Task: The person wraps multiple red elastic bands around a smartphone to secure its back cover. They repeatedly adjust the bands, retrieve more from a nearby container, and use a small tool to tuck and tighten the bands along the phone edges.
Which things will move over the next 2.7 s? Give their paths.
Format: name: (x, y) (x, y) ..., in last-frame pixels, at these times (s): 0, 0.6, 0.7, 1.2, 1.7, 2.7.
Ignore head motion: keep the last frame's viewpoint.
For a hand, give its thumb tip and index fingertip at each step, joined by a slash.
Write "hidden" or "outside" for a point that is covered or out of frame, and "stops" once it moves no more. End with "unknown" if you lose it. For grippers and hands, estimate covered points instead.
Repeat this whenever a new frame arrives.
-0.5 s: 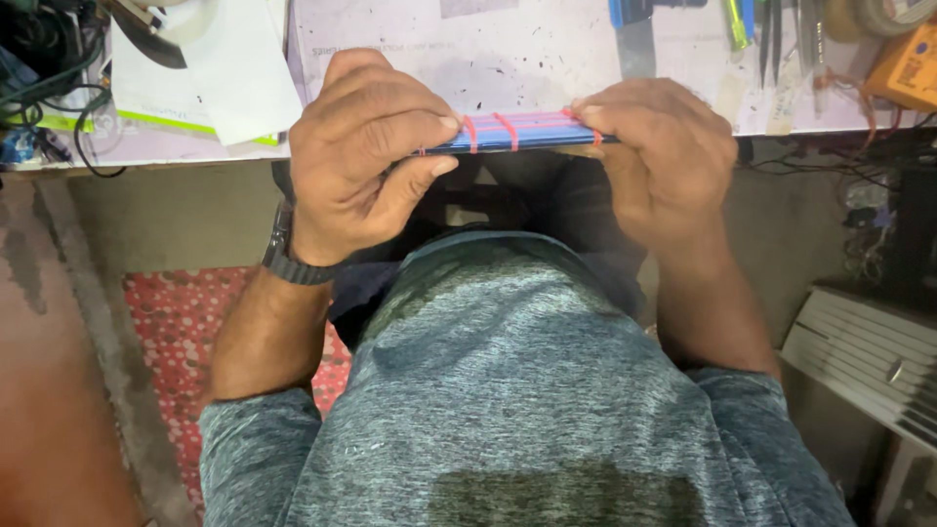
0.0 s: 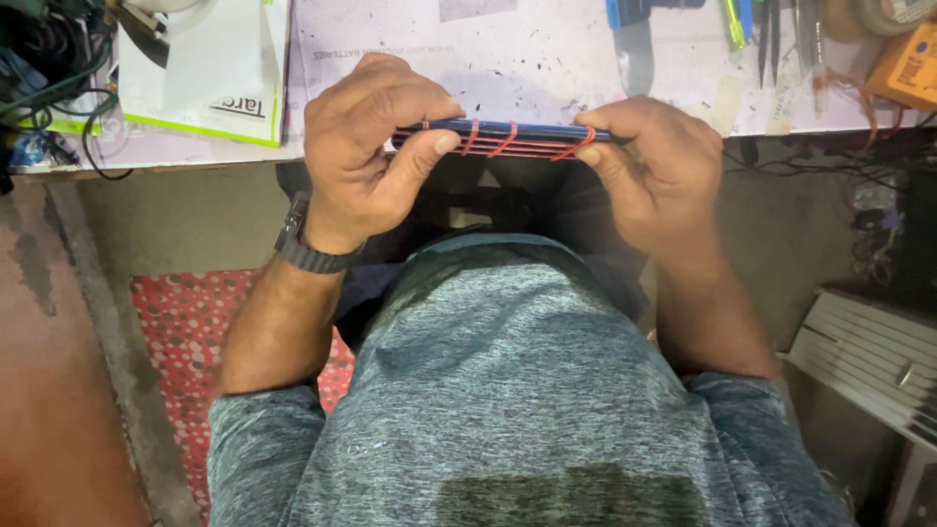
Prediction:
smartphone wrapped in red elastic bands: (505, 138) (516, 140) (518, 140) (508, 122) (504, 110) (489, 14)
left hand: (462, 137)/(447, 107) (452, 140)/(442, 108) (453, 141)/(443, 108) (447, 115)/(435, 88) (434, 113)/(450, 34) (455, 36)/(450, 7)
right hand: (572, 141)/(589, 125) (571, 165)/(602, 138) (571, 164)/(605, 136) (578, 144)/(594, 114) (602, 131)/(598, 103) (671, 136)/(704, 126)

